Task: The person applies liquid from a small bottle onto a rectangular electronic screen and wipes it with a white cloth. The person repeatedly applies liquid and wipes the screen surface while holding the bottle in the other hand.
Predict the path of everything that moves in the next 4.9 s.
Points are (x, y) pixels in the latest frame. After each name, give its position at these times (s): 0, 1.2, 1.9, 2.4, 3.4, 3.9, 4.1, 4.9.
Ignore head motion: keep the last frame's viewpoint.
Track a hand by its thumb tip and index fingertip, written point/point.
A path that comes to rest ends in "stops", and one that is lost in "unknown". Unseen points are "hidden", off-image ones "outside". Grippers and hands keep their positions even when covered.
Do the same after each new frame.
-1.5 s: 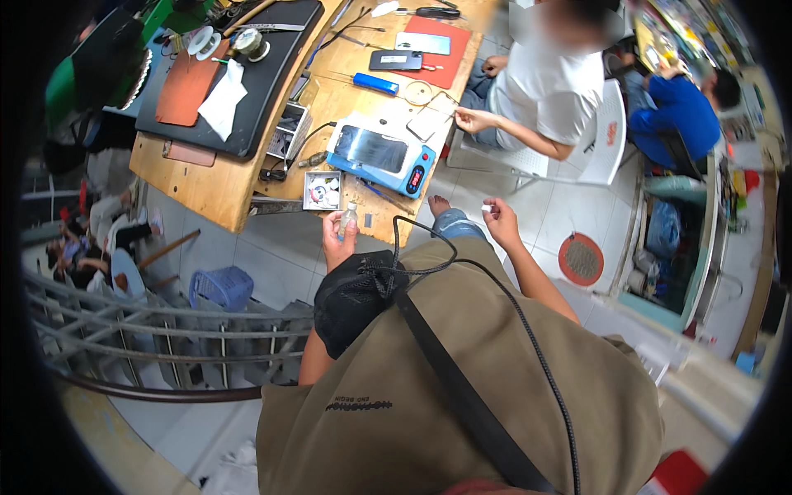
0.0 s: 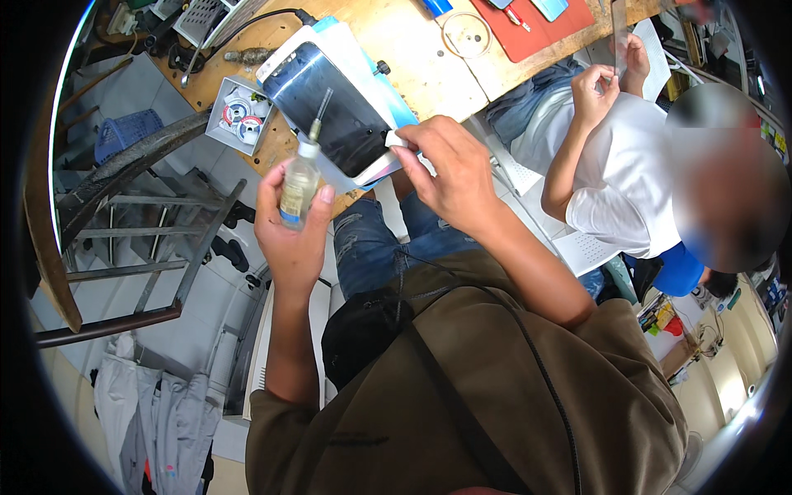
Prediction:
small clear plastic bottle with needle nozzle: (299, 186) (308, 142) stops
small white cloth: (396, 140) (361, 96) (367, 94) (362, 103) (340, 80) (374, 126) (341, 83) (355, 81)
left hand: (323, 184)/(292, 162) (337, 140)/(300, 121) (339, 141)/(311, 121) stops
right hand: (397, 153)/(403, 138) (359, 109)/(371, 102) (360, 104)/(372, 92) (356, 113)/(368, 104) (341, 94)/(355, 89) (371, 130)/(382, 128) (345, 102)/(359, 97) (352, 94)/(365, 87)

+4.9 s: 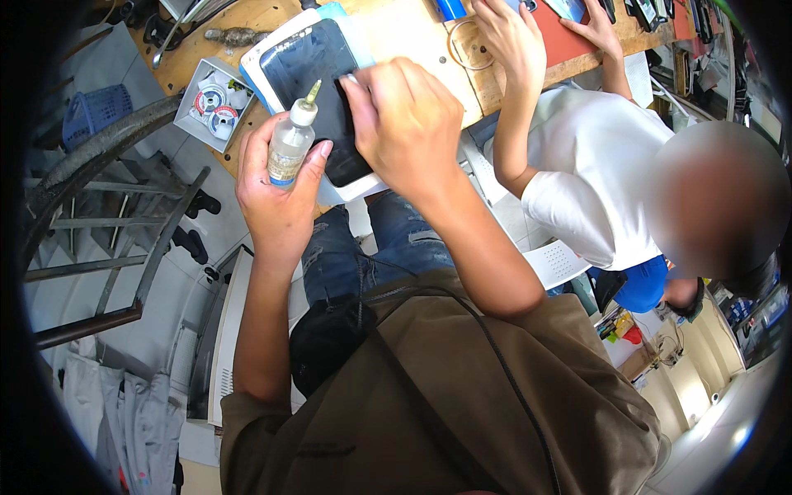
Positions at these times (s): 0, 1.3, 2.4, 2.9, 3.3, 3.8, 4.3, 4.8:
small clear plastic bottle with needle nozzle: (290, 146) (286, 148) (279, 159) (283, 146) (293, 142) (297, 146) stops
small white cloth: (351, 79) (394, 153) (381, 88) (358, 143) (365, 132) (392, 123) (362, 143) (348, 171)
left hand: (325, 147)/(292, 120) (320, 147)/(288, 123) (309, 149)/(280, 136) (321, 142)/(288, 130) (330, 136)/(295, 124) (333, 141)/(297, 130) stops
right hand: (346, 93)/(363, 87) (382, 141)/(396, 147) (374, 85)/(389, 82) (353, 155)/(359, 143) (362, 150)/(369, 134) (386, 136)/(396, 124) (364, 151)/(367, 147) (351, 180)/(356, 175)

